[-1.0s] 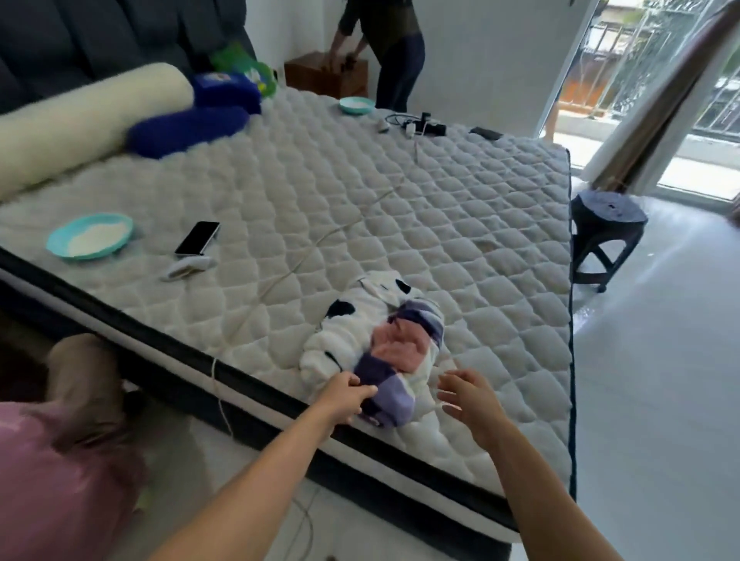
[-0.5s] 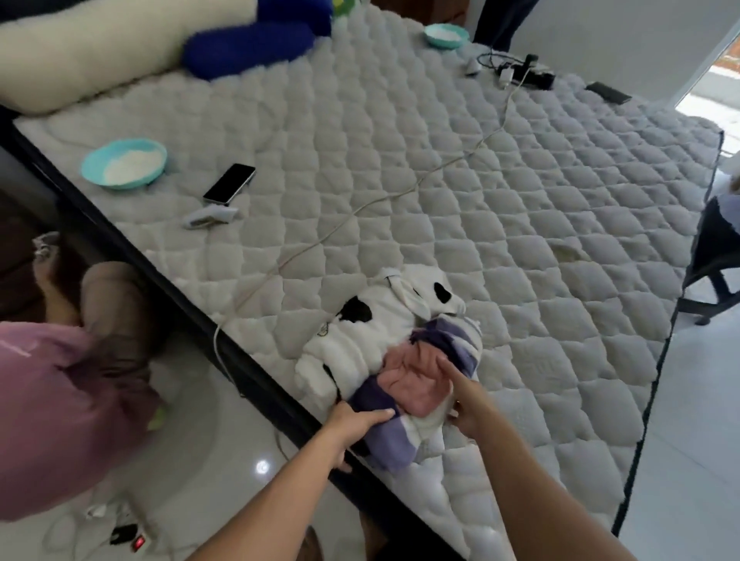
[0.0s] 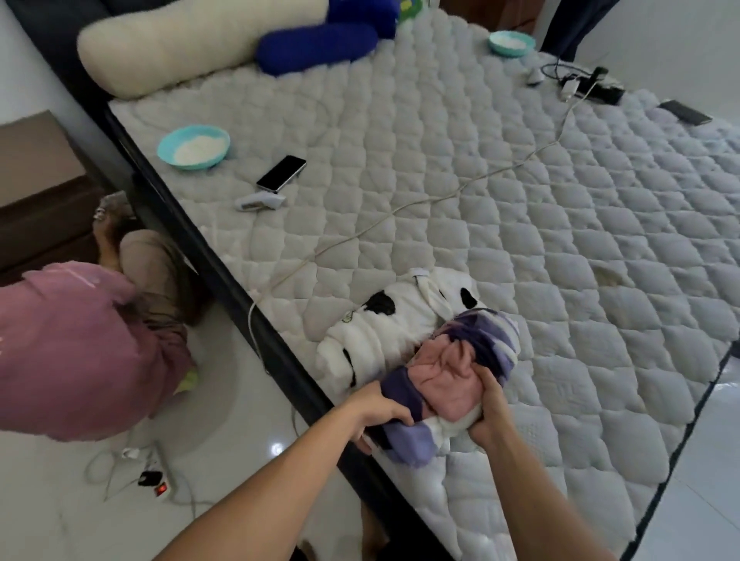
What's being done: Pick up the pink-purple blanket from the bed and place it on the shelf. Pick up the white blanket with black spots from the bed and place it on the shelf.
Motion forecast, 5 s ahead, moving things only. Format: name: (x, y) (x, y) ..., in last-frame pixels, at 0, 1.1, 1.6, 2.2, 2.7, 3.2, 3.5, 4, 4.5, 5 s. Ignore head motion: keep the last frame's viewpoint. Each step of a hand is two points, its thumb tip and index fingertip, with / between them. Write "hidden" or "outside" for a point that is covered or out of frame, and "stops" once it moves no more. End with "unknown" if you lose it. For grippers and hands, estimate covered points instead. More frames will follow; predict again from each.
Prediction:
pink-purple rolled blanket: (447, 384) outside outside hidden outside hidden hidden hidden hidden hidden
left hand: (415, 422)/(404, 407) outside outside unknown
right hand: (468, 364)/(451, 367) outside unknown

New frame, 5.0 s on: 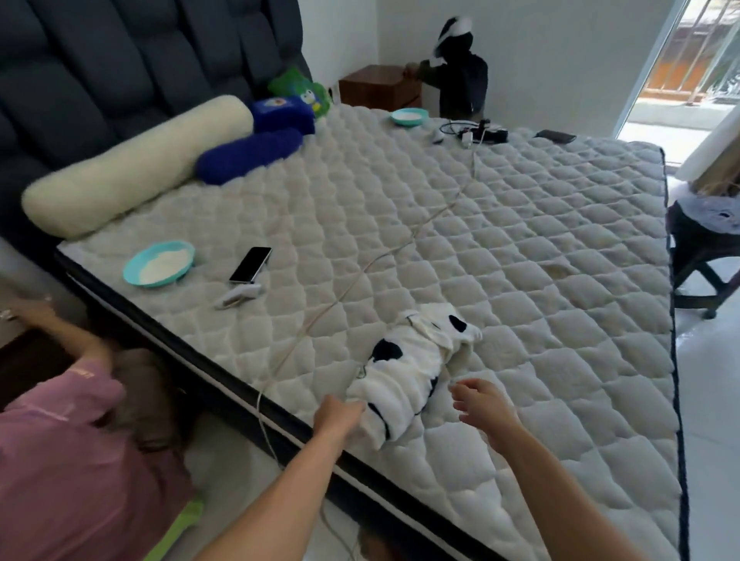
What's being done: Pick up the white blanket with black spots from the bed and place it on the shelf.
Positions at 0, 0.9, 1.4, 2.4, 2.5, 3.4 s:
white blanket with black spots: (407, 370) (408, 377) (364, 391) hidden hidden hidden
left hand: (363, 402)/(347, 401) (388, 371)/(379, 379) (347, 429)/(335, 423) unknown
right hand: (450, 386)/(449, 391) (402, 346)/(421, 358) (360, 375)/(375, 368) unknown

